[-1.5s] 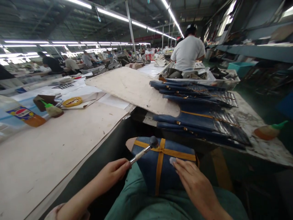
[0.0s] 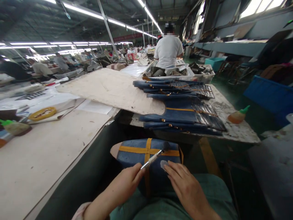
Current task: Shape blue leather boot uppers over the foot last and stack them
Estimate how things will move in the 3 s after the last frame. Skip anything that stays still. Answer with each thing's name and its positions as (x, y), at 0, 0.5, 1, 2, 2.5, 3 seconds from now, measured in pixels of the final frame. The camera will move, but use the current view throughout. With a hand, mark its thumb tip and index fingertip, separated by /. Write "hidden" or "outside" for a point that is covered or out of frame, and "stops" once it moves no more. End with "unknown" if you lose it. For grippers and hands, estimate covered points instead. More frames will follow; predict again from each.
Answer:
black-handled mallet: (141, 169) (103, 160) (53, 157) hidden hidden hidden
small flat-tipped seam scraper: (165, 166) (168, 168) (183, 154) (96, 55) hidden hidden
blue leather boot upper with yellow seams: (148, 163) (146, 163) (146, 159) hidden hidden outside
left hand: (144, 168)/(140, 179) (108, 159)/(109, 164) (65, 155)/(66, 151) unknown
right hand: (172, 176)/(163, 166) (173, 175)/(169, 161) (177, 155)/(176, 160) (95, 71)/(107, 81) unknown

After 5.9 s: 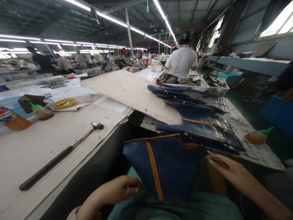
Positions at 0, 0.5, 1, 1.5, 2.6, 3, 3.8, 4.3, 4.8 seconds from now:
small flat-tipped seam scraper: (216, 159) (192, 153) (205, 192) (205, 171) (196, 168) (184, 163) (169, 162) (167, 162) (165, 160)
blue leather boot upper with yellow seams: hidden (164, 170) (165, 163) (165, 164) (165, 162) (166, 160) (162, 165) (161, 164) (161, 159)
right hand: (208, 161)/(205, 159) (194, 157)/(188, 152) (208, 194)/(198, 184) (200, 171)/(196, 162) (204, 179)/(196, 168) (188, 171)/(180, 163) (172, 168)/(166, 161) (169, 165)/(163, 161) (168, 163)/(162, 159)

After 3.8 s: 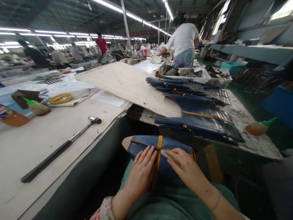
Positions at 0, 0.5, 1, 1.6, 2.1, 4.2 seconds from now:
small flat-tipped seam scraper: (166, 155) (165, 154) (163, 152) (161, 148) (153, 148) (178, 156)
left hand: (152, 164)/(157, 152) (153, 159)/(155, 151) (156, 158)/(160, 155) (155, 158)/(159, 152) (145, 155)/(150, 148) unknown
right hand: (169, 160)/(164, 154) (167, 157)/(161, 153) (166, 155)/(160, 151) (167, 151)/(161, 146) (159, 154)/(150, 150) (184, 167)/(176, 157)

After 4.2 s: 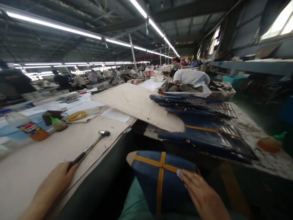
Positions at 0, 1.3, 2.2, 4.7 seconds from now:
black-handled mallet: hidden (128, 192) (99, 143) (99, 143)
small flat-tipped seam scraper: (181, 174) (184, 178) (205, 174) (275, 173)
right hand: (188, 186)/(179, 175) (191, 193)/(183, 179) (197, 173)/(194, 177) (286, 174)/(279, 174)

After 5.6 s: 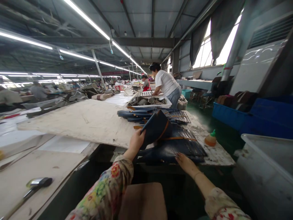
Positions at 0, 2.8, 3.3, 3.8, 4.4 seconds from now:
blue leather boot upper with yellow seams: (157, 128) (113, 216) (113, 218) outside outside
left hand: (145, 131)/(146, 134) (135, 209)/(143, 197) (134, 211)/(141, 203) (155, 216)/(158, 203) (159, 219)/(162, 204)

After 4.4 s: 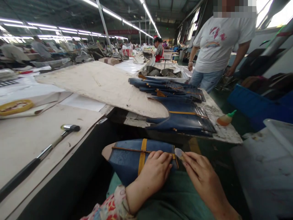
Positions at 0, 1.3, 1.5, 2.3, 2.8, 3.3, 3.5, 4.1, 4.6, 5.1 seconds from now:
small flat-tipped seam scraper: (180, 155) (150, 156) (151, 157) (147, 157) (145, 152) (144, 152) (138, 153) (122, 151) (114, 151) (142, 156)
left hand: (172, 166)/(174, 157) (136, 164)/(141, 153) (135, 169)/(140, 156) (138, 161)/(143, 158) (140, 162)/(144, 157) (132, 161)/(136, 154) (131, 162)/(136, 154) (115, 159)/(120, 151) (109, 160)/(111, 151) (125, 160)/(129, 152)
right hand: (185, 164)/(179, 154) (154, 161)/(149, 155) (154, 160)/(149, 156) (150, 159)/(145, 157) (149, 156)/(144, 152) (150, 155)/(143, 152) (144, 156)/(136, 154) (127, 155)/(120, 153) (118, 155)/(112, 153) (151, 162)/(141, 158)

